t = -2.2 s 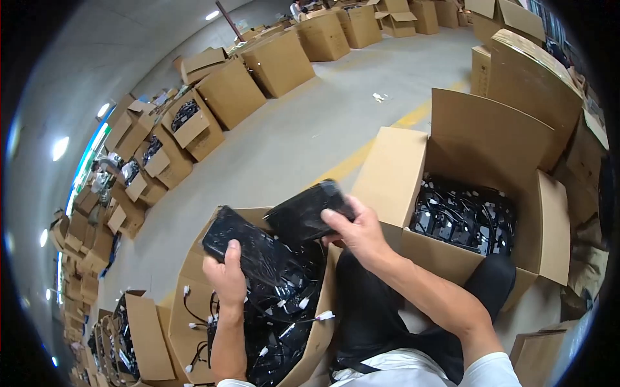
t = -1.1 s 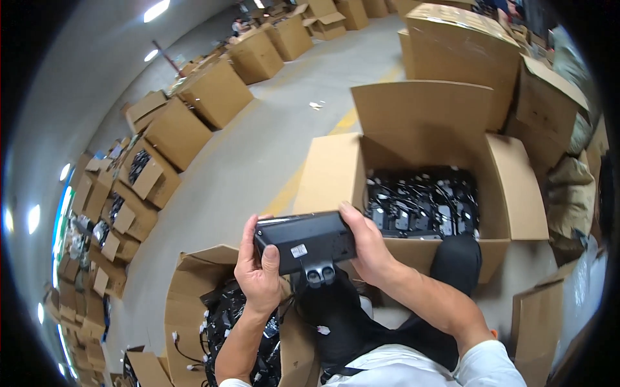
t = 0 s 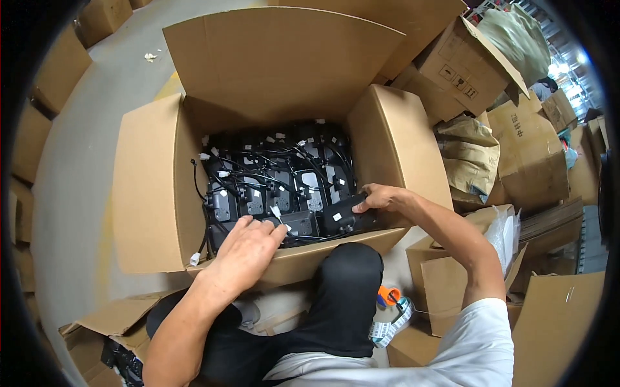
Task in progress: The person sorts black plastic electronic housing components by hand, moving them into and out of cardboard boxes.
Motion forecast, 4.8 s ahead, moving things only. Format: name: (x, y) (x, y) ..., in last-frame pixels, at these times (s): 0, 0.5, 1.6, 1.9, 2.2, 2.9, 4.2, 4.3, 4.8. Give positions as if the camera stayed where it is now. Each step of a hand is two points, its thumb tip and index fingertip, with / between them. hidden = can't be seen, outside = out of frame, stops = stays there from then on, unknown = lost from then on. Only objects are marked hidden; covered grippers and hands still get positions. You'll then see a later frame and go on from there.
black plastic display housing with cable: hidden hidden outside outside outside outside (144, 145) (208, 73) (211, 165)
left hand: (267, 251)/(280, 229) (261, 239)/(260, 237) outside outside unknown
right hand: (353, 211)/(357, 196) (348, 214)/(344, 206) (228, 241)/(206, 226) outside outside/(126, 372) outside (237, 151)/(235, 101) (283, 69)/(254, 78) (213, 180)/(216, 176)

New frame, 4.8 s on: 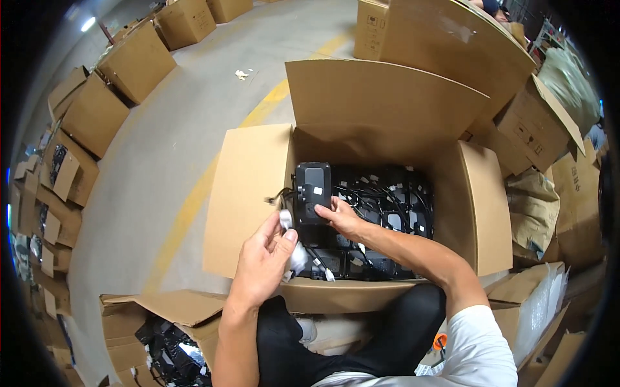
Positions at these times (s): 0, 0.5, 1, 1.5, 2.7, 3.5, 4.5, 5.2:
black plastic display housing with cable: hidden hidden hidden hidden hidden (129, 368) (153, 372) (195, 361)
black plastic display housing with cable: hidden hidden hidden hidden (174, 373) (142, 326) (180, 386) (224, 382)
left hand: (293, 232)/(280, 214) (298, 235)/(281, 210) (199, 299)/(193, 279) (199, 386)/(185, 384) unknown
right hand: (315, 206)/(315, 203) (312, 181)/(318, 183) (347, 202)/(357, 196) (362, 217)/(367, 220) (162, 357)/(162, 355) (172, 352)/(163, 299) outside/(172, 371) (260, 379)/(238, 331)

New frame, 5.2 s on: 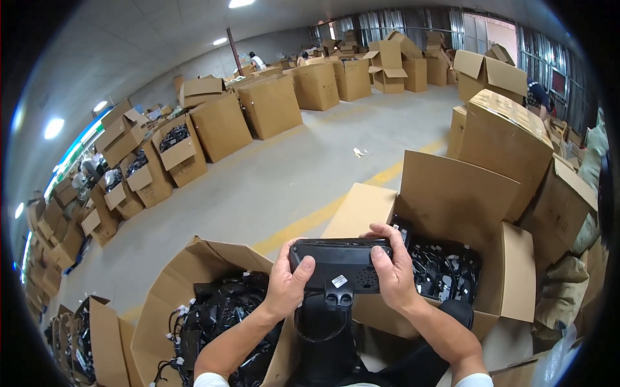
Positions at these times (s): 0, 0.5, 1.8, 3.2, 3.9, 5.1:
black plastic display housing with cable: (341, 267) (403, 177) (425, 249) hidden hidden hidden
black plastic display housing with cable: hidden hidden hidden (294, 280) (336, 286) (438, 264)
black plastic display housing with cable: hidden hidden hidden (163, 282) (338, 266) hidden
left hand: (314, 260)/(311, 239) (377, 211)/(382, 196) (213, 280)/(206, 274) (162, 305)/(160, 299) (322, 280)/(306, 255) (419, 225)/(418, 228)
right hand: (378, 249)/(379, 223) (423, 200)/(423, 181) (429, 250)/(435, 254) (316, 269)/(310, 270) (361, 279)/(358, 269) (444, 259)/(436, 268)

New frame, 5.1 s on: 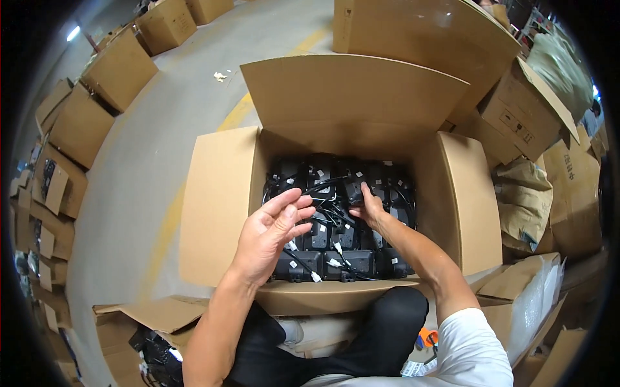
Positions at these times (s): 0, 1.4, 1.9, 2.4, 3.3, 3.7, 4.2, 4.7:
black plastic display housing with cable: hidden (161, 370) (154, 367) (171, 352) (168, 368) (379, 179) (362, 184) hidden
black plastic display housing with cable: hidden hidden hidden outside (153, 340) hidden hidden hidden
left hand: (293, 205)/(299, 193) (166, 374)/(159, 371) (159, 374)/(157, 369) outside/(151, 386) (139, 377)/(153, 341) (240, 220)/(260, 200) (109, 329)/(110, 313) outside
right hand: (362, 184)/(355, 196) (287, 233)/(291, 232) (169, 384)/(163, 363) (186, 365)/(174, 334) outside/(183, 337) (403, 177)/(393, 178) (371, 181)/(368, 183) (391, 169)/(396, 177)

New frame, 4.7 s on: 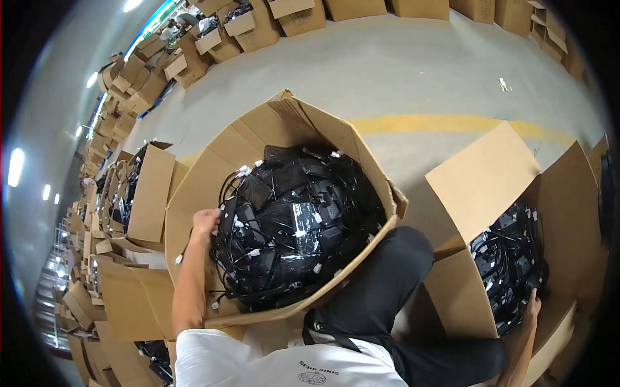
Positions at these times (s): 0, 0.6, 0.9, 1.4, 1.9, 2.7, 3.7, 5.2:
black plastic display housing with cable: hidden (248, 191) (324, 192) (444, 153) (427, 188) (453, 260) (561, 284) (533, 323)
black plastic display housing with cable: hidden hidden hidden hidden (298, 197) (500, 216) (555, 275) hidden
left hand: (218, 209)/(218, 211) (244, 206)/(248, 193) (313, 213)/(318, 198) (326, 260)/(345, 247) (295, 201)/(294, 196) (397, 274)/(417, 209) (522, 330)/(524, 316) (376, 142)/(379, 142)
right hand: (535, 285)/(528, 294) (502, 246)/(500, 239) (332, 218)/(348, 174) (473, 178)/(474, 165) (449, 218)/(462, 189) (472, 290)/(515, 233) (562, 311)/(561, 297) (545, 315)/(537, 321)

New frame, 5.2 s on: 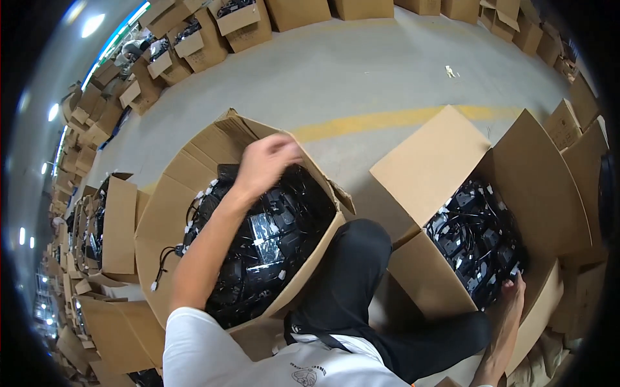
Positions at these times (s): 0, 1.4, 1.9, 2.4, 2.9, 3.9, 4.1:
black plastic display housing with cable: hidden (389, 236) (270, 223) (397, 235) (516, 278) (498, 292) (498, 292)
black plastic display housing with cable: hidden (222, 176) (232, 240) hidden hidden hidden hidden
left hand: (297, 147)/(301, 147) (242, 178)/(238, 169) (213, 202)/(257, 190) (317, 181)/(349, 177) (503, 285)/(504, 269) (477, 274)/(475, 253) (481, 258)/(483, 240)
right hand: (517, 270)/(510, 278) (413, 221)/(411, 205) (252, 264)/(247, 230) (429, 217)/(429, 191) (544, 268)/(532, 251) (504, 292)/(518, 290) (521, 302)/(522, 299)

